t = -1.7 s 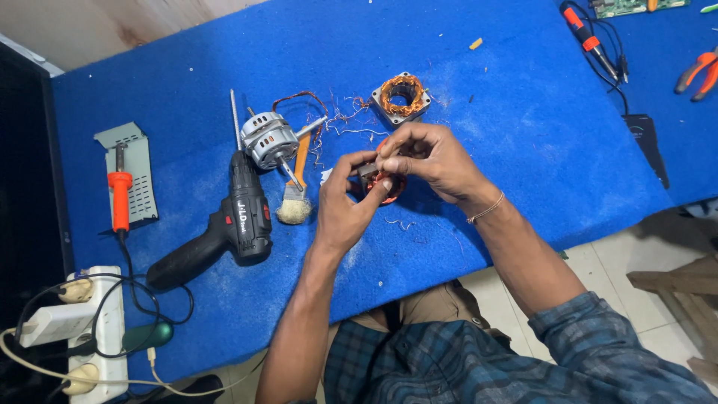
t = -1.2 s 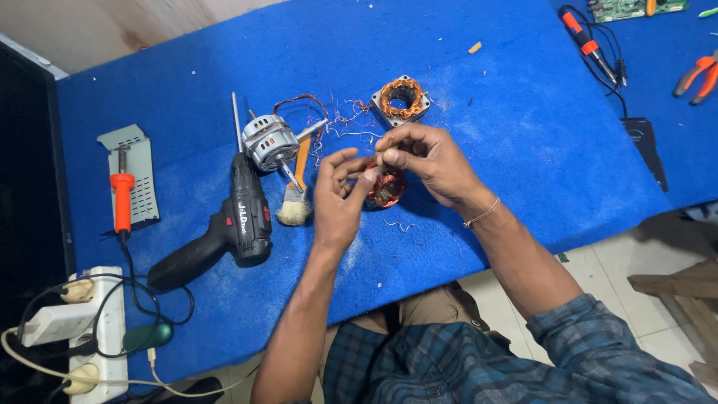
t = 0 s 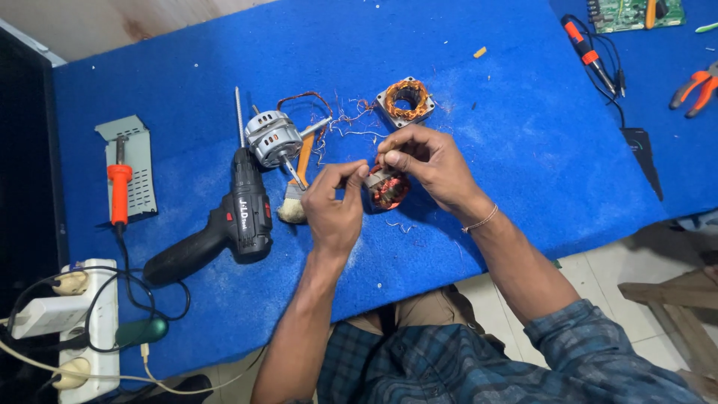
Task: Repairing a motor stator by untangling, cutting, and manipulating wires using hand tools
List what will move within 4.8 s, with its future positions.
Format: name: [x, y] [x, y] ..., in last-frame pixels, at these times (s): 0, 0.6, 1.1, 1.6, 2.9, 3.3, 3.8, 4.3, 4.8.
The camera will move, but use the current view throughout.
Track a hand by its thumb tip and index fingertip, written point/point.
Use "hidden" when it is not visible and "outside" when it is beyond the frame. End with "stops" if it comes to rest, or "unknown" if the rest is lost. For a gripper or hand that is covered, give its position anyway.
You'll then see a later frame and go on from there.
small stator with reddish copper windings: [387, 185] [380, 187] [378, 187] [377, 183] [387, 182] [396, 181] [405, 177] [406, 178] [400, 177]
left hand: [366, 165]/[365, 163] [371, 166]/[372, 163] [371, 170]/[370, 161] [361, 169]/[358, 167] [362, 171]/[359, 183] [366, 168]/[365, 180] [375, 166]/[376, 182] [382, 167]/[382, 178] [376, 170]/[376, 175]
right hand: [381, 157]/[379, 147] [374, 166]/[375, 155] [372, 163]/[373, 153] [362, 203]/[354, 169] [369, 206]/[362, 174] [374, 199]/[369, 172] [387, 191]/[377, 174] [388, 188]/[378, 171] [380, 185]/[377, 168]

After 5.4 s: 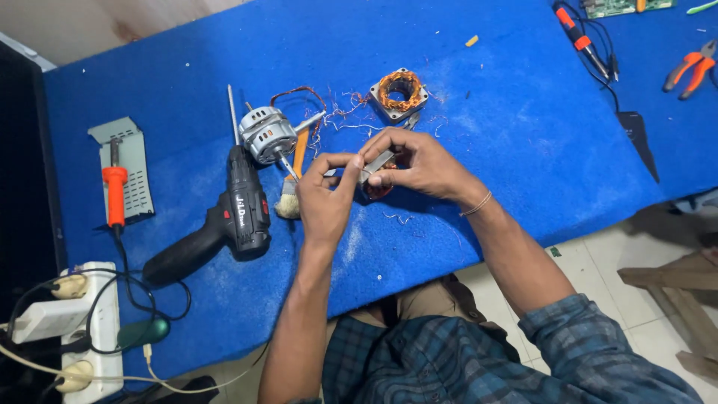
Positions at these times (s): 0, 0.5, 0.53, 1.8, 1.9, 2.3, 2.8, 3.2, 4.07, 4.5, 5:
small stator with reddish copper windings: [378, 174] [376, 173] [375, 174] [375, 173] [378, 173] [394, 176] [387, 180] [371, 178] [438, 116] [442, 115] [434, 123]
wire cutters with thin red-orange handles: [408, 125] [408, 125] [408, 125] [408, 125] [408, 125] [408, 125] [408, 125] [408, 125] [408, 125] [413, 129] [383, 146]
left hand: [358, 159]/[357, 158] [359, 162]/[358, 154] [359, 162]/[358, 154] [352, 172]/[353, 178] [363, 174]/[356, 180] [387, 176]/[387, 182] [384, 177]/[386, 171] [355, 164]/[349, 167] [361, 172]/[354, 168] [416, 162]/[393, 127] [388, 168]/[369, 153]
right hand: [367, 185]/[364, 161] [363, 183]/[364, 158] [362, 185]/[363, 162] [371, 155]/[378, 153] [371, 153]/[377, 148] [368, 161]/[370, 158] [376, 143]/[367, 146] [357, 209]/[344, 153] [411, 135]/[431, 79] [419, 139]/[436, 81] [418, 145]/[420, 87]

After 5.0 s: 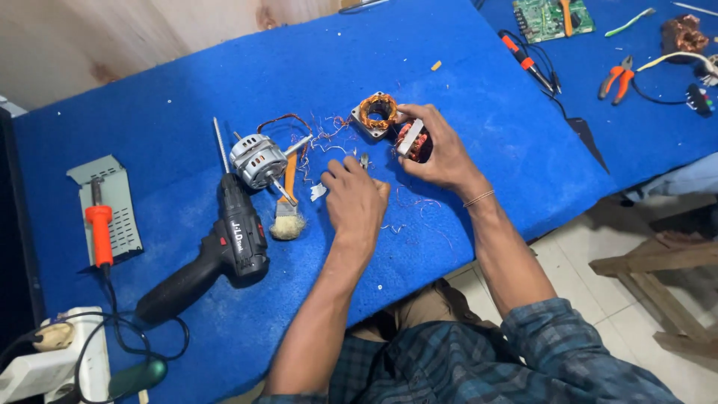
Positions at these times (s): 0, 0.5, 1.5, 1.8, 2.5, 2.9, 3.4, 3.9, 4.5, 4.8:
small stator with reddish copper windings: [413, 140] [407, 143] [413, 155] [495, 175] [492, 157] [469, 140] [425, 166] [428, 158] stops
wire cutters with thin red-orange handles: [365, 167] [365, 162] [393, 165] [472, 165] [473, 162] [454, 144] [394, 147] [407, 141] [425, 142] [423, 147]
left hand: [373, 186]/[354, 173] [378, 167]/[386, 164] [398, 152]/[397, 160] [488, 151]/[480, 169] [462, 144]/[462, 158] [407, 143]/[417, 132] [340, 140]/[347, 122] [372, 143]/[367, 130] [386, 143]/[384, 135] [384, 150]/[385, 143]
right hand: [399, 161]/[397, 109] [393, 161]/[390, 114] [403, 170]/[392, 127] [474, 185]/[483, 147] [469, 163]/[469, 140] [452, 147]/[441, 121] [412, 163]/[407, 163] [417, 146]/[411, 148] [415, 147]/[410, 146] [421, 146]/[415, 145]

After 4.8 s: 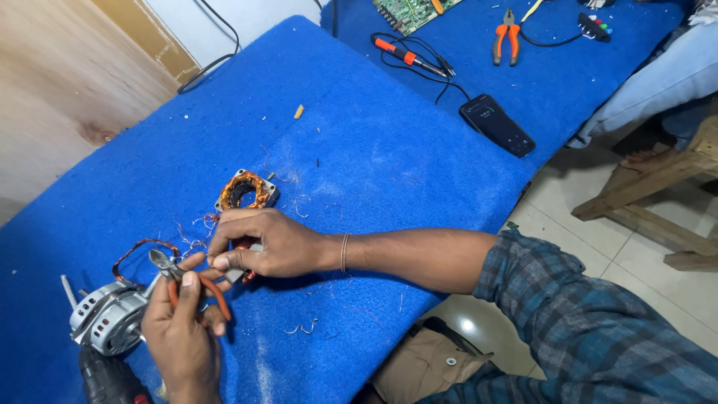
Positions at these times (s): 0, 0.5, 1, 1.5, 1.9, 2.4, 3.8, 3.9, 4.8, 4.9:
small stator with reddish copper windings: [243, 261] [242, 262] [240, 271] [238, 267] [229, 272] [230, 270] [233, 268] [232, 269] [228, 276] [230, 276]
wire cutters with thin red-orange handles: [186, 285] [203, 281] [172, 289] [189, 279] [197, 281] [181, 279] [187, 276] [188, 275] [194, 275] [194, 274]
left hand: [190, 273]/[198, 258] [207, 272]/[212, 258] [181, 277]/[177, 260] [185, 283]/[185, 261] [196, 284]/[192, 263] [175, 284]/[166, 263] [181, 283]/[168, 258] [182, 283]/[170, 258] [193, 283]/[185, 259] [196, 282]/[187, 260]
right hand: [217, 260]/[213, 260] [214, 262]/[204, 260] [211, 263]/[217, 269] [211, 243]/[216, 253] [199, 249]/[204, 258] [203, 250]/[211, 259] [213, 261]/[208, 259] [212, 260]/[208, 259] [200, 280]/[199, 274] [198, 274]/[199, 269]

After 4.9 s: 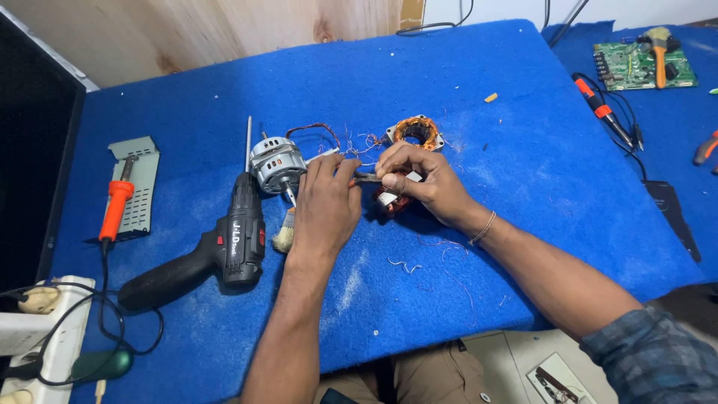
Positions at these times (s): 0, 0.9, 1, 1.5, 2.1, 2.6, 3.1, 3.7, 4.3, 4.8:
wire cutters with thin red-orange handles: [356, 178] [359, 180] [360, 180] [360, 179] [362, 185] [362, 189] [366, 189] [364, 188] [363, 187] [370, 191]
left hand: [353, 186]/[358, 165] [354, 183]/[358, 163] [354, 182]/[359, 161] [352, 183]/[360, 162] [353, 189]/[359, 175] [357, 191]/[358, 184] [364, 186]/[362, 175] [363, 186]/[363, 170] [358, 193]/[358, 150] [358, 190]/[370, 167]

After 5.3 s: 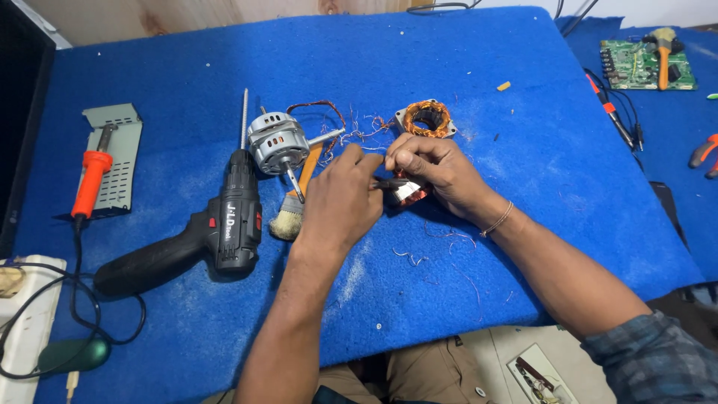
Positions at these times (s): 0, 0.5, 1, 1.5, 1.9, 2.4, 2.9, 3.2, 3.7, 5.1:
left hand: [368, 188]/[380, 165] [372, 189]/[382, 163] [374, 170]/[384, 162] [376, 170]/[386, 164] [372, 177]/[389, 164] [368, 170]/[379, 163] [374, 183]/[383, 164] [372, 188]/[382, 173] [377, 189]/[382, 165] [357, 186]/[373, 165]

